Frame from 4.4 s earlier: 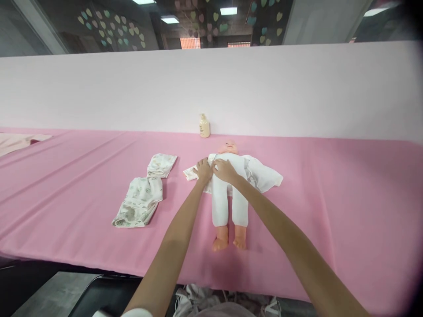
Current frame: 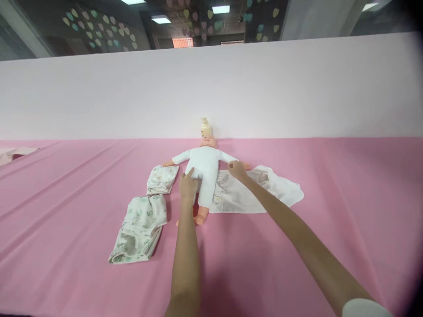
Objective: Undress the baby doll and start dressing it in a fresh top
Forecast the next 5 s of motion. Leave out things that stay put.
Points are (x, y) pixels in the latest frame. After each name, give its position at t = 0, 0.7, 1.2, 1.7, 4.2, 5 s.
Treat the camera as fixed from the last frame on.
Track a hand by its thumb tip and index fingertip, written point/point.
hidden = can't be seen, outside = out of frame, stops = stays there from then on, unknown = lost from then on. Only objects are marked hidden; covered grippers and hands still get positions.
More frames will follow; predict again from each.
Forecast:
white baby top with colorful print: (258, 191) (320, 296) outside outside hidden hidden
left hand: (197, 177)/(192, 168) (309, 273)/(325, 252) unknown
right hand: (228, 167)/(227, 169) outside unknown

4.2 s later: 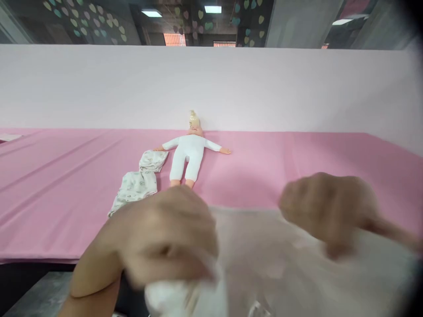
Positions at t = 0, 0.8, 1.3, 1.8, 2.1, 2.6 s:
white baby top with colorful print: (264, 264) (236, 213) (218, 216) (222, 234) (221, 208) (225, 210)
left hand: (209, 240)/(193, 251) (204, 206)/(219, 206) (192, 190)/(215, 172) (210, 198)/(210, 203) (218, 166)/(219, 166) (223, 186)/(224, 178)
right hand: (276, 224)/(304, 227) (261, 198)/(260, 207) (249, 187)/(235, 183) (231, 192)/(231, 195) (217, 174)/(219, 163) (228, 193)/(234, 169)

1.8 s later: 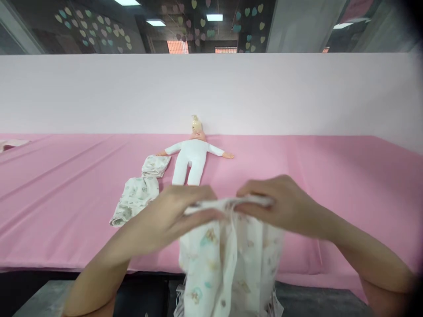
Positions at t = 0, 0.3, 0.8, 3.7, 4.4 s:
white baby top with colorful print: (229, 251) (227, 216) (232, 216) (229, 286) (209, 275)
left hand: (216, 211)/(216, 215) (223, 174)/(223, 173) (228, 195)/(228, 186) (185, 301)/outside (184, 297)/(192, 301)
right hand: (238, 204)/(238, 207) (222, 182)/(224, 170) (234, 204)/(240, 178) (286, 285)/(281, 282) unknown

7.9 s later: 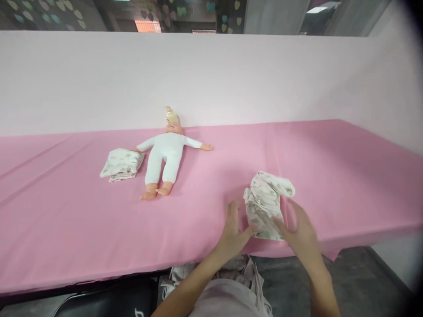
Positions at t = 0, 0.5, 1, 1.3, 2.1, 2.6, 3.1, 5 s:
white baby top with green print: (266, 195) (265, 189) (183, 148) (171, 167) (175, 162) (184, 146) (188, 139) (209, 166)
left hand: (259, 222)/(245, 197) (235, 232)/(238, 212) unknown
right hand: (273, 214)/(285, 198) (264, 183)/(273, 176) (183, 168)/(178, 143) (179, 135)/(178, 136) (189, 146)/(187, 137) (216, 139)/(209, 143) (240, 139)/(227, 140) unknown

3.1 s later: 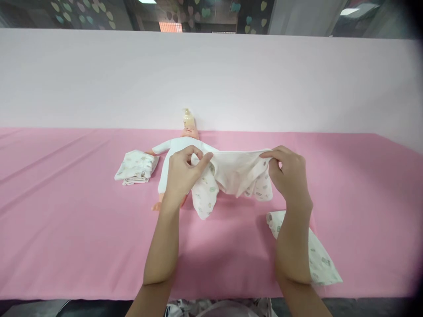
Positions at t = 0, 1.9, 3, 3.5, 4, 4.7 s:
baby doll: (180, 145) (180, 145) (176, 147) (179, 136) (229, 170) (225, 174)
white baby top with green print: (233, 176) (232, 186) (234, 175) stops
left hand: (209, 156)/(202, 164) (199, 158)/(203, 162) (178, 153)/(166, 153) unknown

